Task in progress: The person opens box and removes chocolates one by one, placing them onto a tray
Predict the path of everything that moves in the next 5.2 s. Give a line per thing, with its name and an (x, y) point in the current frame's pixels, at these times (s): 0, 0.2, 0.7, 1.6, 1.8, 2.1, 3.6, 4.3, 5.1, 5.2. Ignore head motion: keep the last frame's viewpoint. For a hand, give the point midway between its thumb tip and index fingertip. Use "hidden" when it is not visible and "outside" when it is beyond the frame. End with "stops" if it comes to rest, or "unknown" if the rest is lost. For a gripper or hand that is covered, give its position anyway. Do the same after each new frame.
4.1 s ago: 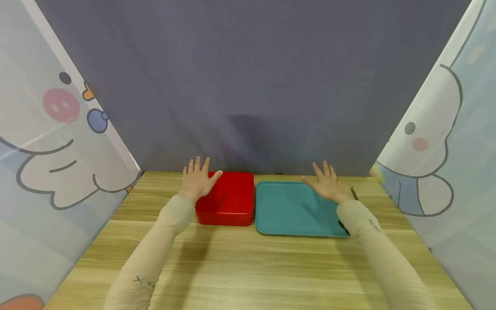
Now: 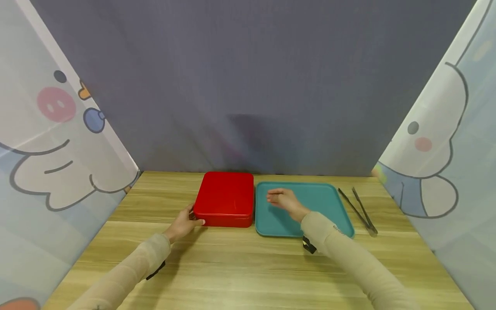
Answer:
left hand: (198, 215) (198, 215) (199, 215) (199, 215) (198, 215) (198, 215) (191, 198) (196, 195) (193, 189) (193, 188)
right hand: (268, 197) (265, 197) (256, 198) (250, 198) (250, 198) (250, 198) (249, 196) (249, 195) (249, 191) (250, 190)

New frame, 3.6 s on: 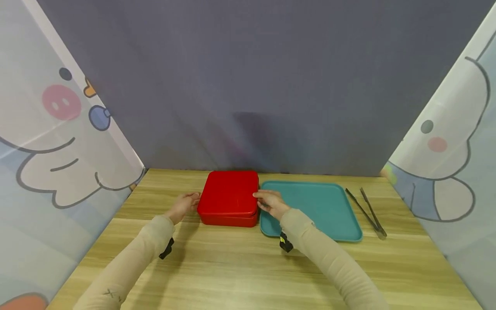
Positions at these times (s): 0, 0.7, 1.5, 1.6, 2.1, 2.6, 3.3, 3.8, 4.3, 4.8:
red square box lid: (230, 192) (230, 192) (228, 189) (229, 188) (232, 184) (233, 198) (228, 229) (223, 250) (222, 262) (222, 264)
left hand: (195, 197) (200, 194) (197, 188) (198, 187) (198, 185) (198, 198) (191, 234) (186, 256) (184, 268) (185, 269)
right hand: (254, 195) (254, 195) (254, 191) (254, 190) (259, 186) (264, 202) (261, 234) (256, 256) (255, 271) (254, 273)

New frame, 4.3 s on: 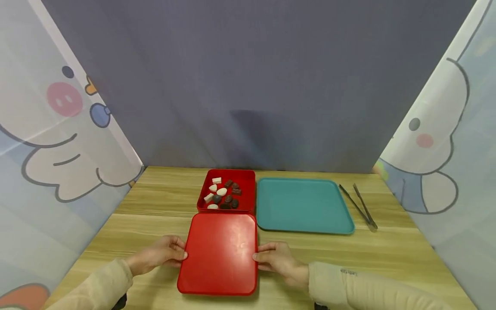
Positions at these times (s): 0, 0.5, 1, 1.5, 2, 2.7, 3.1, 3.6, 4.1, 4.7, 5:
left hand: (183, 259) (184, 260) (185, 258) (186, 259) (184, 259) (184, 253) (184, 215) (190, 191) (197, 195) stops
right hand: (252, 261) (251, 264) (249, 262) (250, 262) (249, 261) (251, 260) (255, 258) (253, 260) (259, 259) (286, 243) (310, 221)

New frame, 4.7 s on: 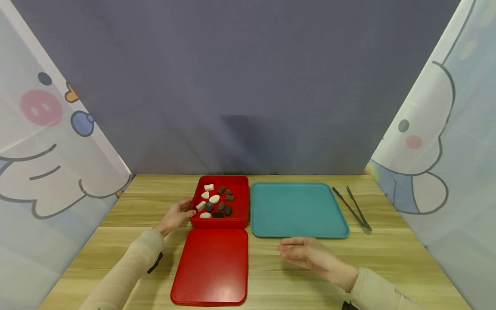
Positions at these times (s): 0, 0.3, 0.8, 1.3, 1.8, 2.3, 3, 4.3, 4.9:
metal tongs: (354, 210) (354, 210) (354, 210) (354, 208) (354, 205) (353, 204) (351, 196) (330, 183) (310, 183)
right hand: (282, 252) (306, 227) (354, 205) (360, 213) (360, 210) (358, 209) (360, 207) (340, 192) (317, 194)

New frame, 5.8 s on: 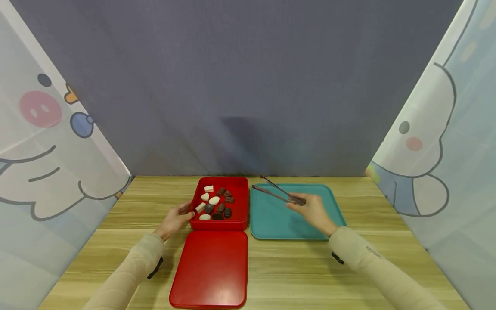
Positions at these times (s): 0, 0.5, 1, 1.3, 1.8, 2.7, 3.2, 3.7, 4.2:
metal tongs: (279, 192) (261, 193) (252, 194) (245, 192) (237, 189) stops
right hand: (288, 203) (270, 203) (258, 204) (251, 201) (242, 198) (236, 198) stops

